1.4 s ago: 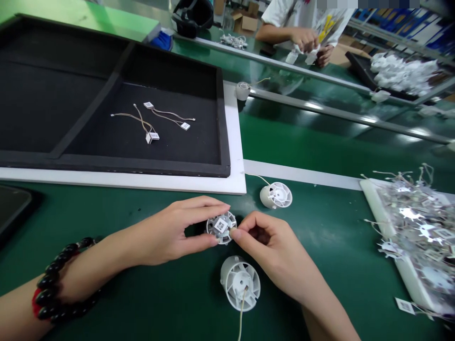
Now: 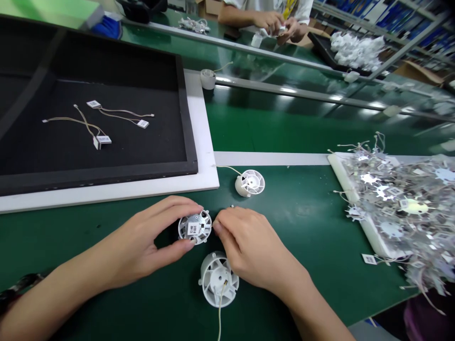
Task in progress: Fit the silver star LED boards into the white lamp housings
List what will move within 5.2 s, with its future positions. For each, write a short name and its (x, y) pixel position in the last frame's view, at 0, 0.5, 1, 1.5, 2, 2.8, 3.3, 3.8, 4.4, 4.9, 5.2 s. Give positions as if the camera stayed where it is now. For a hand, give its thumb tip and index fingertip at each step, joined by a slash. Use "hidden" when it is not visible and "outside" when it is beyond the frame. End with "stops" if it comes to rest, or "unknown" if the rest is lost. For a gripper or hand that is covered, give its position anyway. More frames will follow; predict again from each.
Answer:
white round lamp housing: (195, 226) (197, 226) (195, 226) (177, 233) (167, 243) stops
silver star LED board: (196, 226) (198, 226) (197, 225) (177, 231) (170, 243) stops
white round lamp housing: (250, 183) (250, 183) (250, 183) (247, 183) (236, 188) (236, 194) (234, 191) (234, 191) (240, 200) stops
silver star LED board: hidden hidden hidden hidden hidden hidden hidden hidden (291, 174) (270, 170) (264, 179)
left hand: (191, 236)/(203, 213) (191, 239)/(208, 224) (190, 236)/(208, 223) (182, 251)/(189, 238) (209, 208)/(223, 201) (228, 207)/(237, 191) (239, 200)/(247, 197) (240, 200)/(244, 196) (270, 199)/(273, 168) (273, 157)/(265, 158) (277, 164)/(271, 165)
right hand: (220, 223)/(226, 241) (231, 215)/(234, 231) (235, 213)/(236, 226) (240, 189)/(239, 175) (269, 197)/(258, 204) (251, 191)/(248, 201) (303, 177)/(294, 186) unknown

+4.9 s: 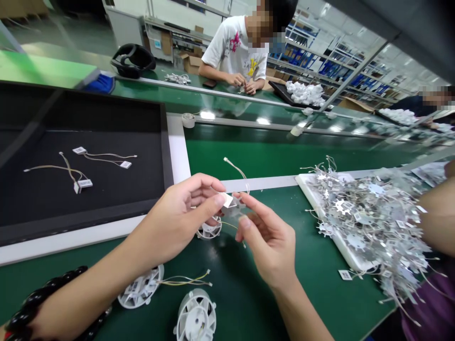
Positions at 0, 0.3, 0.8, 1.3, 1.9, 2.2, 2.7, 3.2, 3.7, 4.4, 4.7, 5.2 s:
silver star LED board: (231, 204) (226, 212) (228, 220) (224, 218) (225, 217) (224, 217) (225, 224) (229, 222) (229, 221) (225, 229) (223, 233) (219, 227)
left hand: (230, 195)/(226, 194) (231, 201)/(229, 201) (235, 209)/(226, 213) (229, 202)/(213, 220) (226, 207)/(218, 213) (228, 209)/(215, 212) (237, 222)/(228, 221) (243, 213)/(236, 212) (243, 215)/(221, 219) (243, 225)/(231, 205) (238, 240)/(237, 234) (236, 228)/(231, 227)
right hand: (240, 218)/(235, 195) (232, 222)/(230, 204) (223, 229)/(224, 210) (219, 230)/(227, 217) (226, 221)/(234, 215) (222, 224)/(232, 217) (221, 236)/(229, 215) (235, 250)/(231, 229) (242, 228)/(236, 235) (231, 233)/(225, 244) (232, 230)/(230, 246) (230, 227)/(227, 238)

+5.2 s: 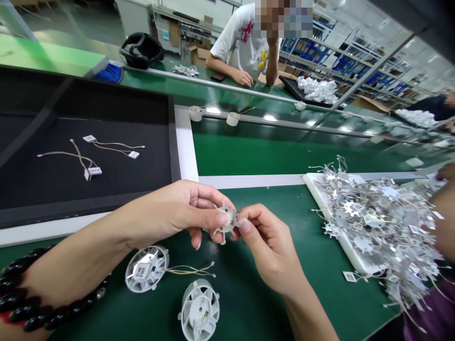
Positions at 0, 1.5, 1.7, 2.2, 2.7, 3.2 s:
silver star LED board: (227, 220) (235, 215) (231, 208) (228, 213) (231, 212) (230, 209)
left hand: (247, 220)/(239, 220) (242, 214)/(248, 209) (242, 209)/(241, 191) (239, 207)/(237, 202) (238, 210)/(237, 201) (230, 217)/(231, 197)
right hand: (238, 220)/(234, 231) (236, 223)/(237, 200) (240, 221)/(232, 202) (238, 218)/(233, 229) (241, 214)/(234, 228) (233, 213)/(231, 226)

